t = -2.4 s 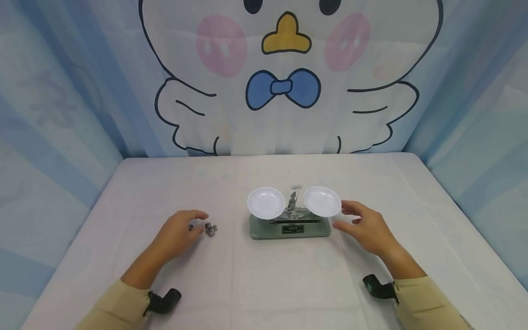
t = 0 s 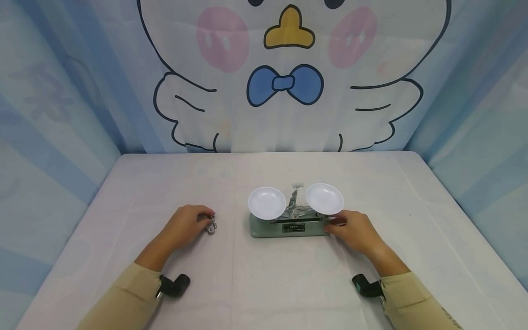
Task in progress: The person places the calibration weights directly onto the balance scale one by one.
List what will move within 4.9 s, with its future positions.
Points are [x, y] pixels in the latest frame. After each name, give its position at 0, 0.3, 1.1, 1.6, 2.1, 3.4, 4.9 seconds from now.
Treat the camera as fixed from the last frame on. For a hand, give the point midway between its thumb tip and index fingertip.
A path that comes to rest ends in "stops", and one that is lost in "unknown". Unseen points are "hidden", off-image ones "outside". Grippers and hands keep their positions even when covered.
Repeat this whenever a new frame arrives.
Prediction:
large steel calibration weight: [212, 217] [212, 217] [224, 206] [252, 195] [258, 193] [260, 197] [260, 198]
left hand: [214, 218] [215, 219] [227, 206] [254, 194] [261, 194] [263, 197] [220, 207]

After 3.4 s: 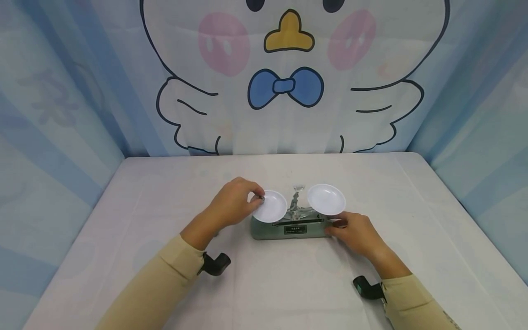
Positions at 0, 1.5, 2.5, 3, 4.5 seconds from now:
left hand: [265, 199] [222, 209] [211, 228] [211, 231] [212, 225]

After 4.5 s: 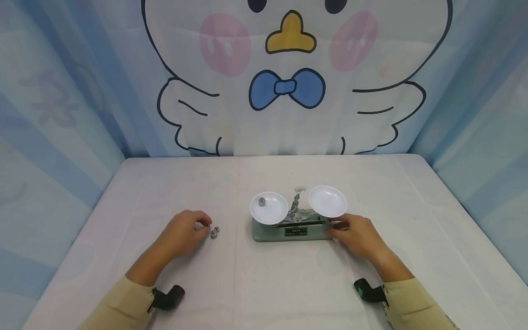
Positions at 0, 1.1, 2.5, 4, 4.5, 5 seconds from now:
small steel calibration weight: [210, 225] [247, 202] [271, 200] stops
left hand: [212, 226] [250, 201] [274, 200] [268, 196] [241, 200] [223, 214]

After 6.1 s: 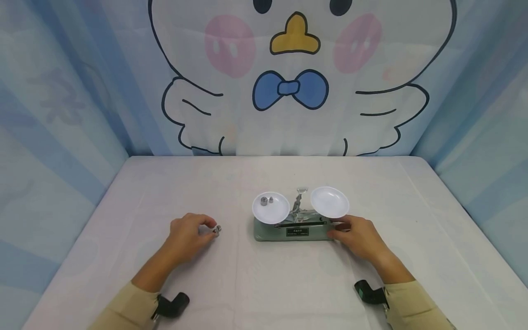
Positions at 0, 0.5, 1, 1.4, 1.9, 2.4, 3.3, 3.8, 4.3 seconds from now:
medium steel calibration weight: [215, 232] [215, 231] [216, 231] [215, 231] [215, 230] [218, 227] [239, 213] [254, 207] [268, 204]
left hand: [217, 230] [218, 231] [218, 231] [218, 231] [217, 232] [221, 227] [242, 214] [257, 209] [270, 205]

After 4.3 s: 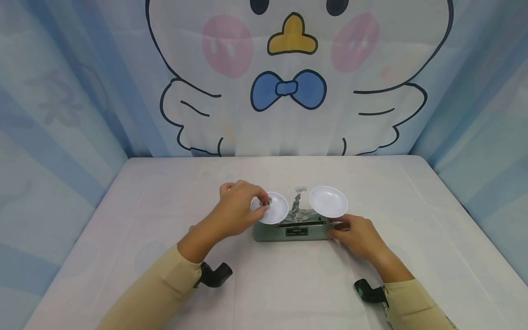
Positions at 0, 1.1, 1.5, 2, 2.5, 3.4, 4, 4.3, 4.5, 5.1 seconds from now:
medium steel calibration weight: [266, 204] [277, 202] stops
left hand: [269, 206] [280, 202] [279, 202] [280, 203] [280, 203] [276, 202] [254, 203] [240, 209] [233, 213] [225, 223]

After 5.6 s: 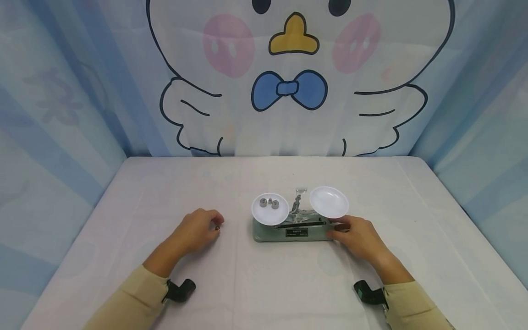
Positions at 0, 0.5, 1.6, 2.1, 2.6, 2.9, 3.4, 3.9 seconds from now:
small steel calibration weight: [218, 228] [218, 229] [236, 218] [247, 214] [257, 212] [260, 211] stops
left hand: [222, 227] [222, 230] [240, 220] [251, 215] [260, 214] [262, 213] [264, 210] [265, 210]

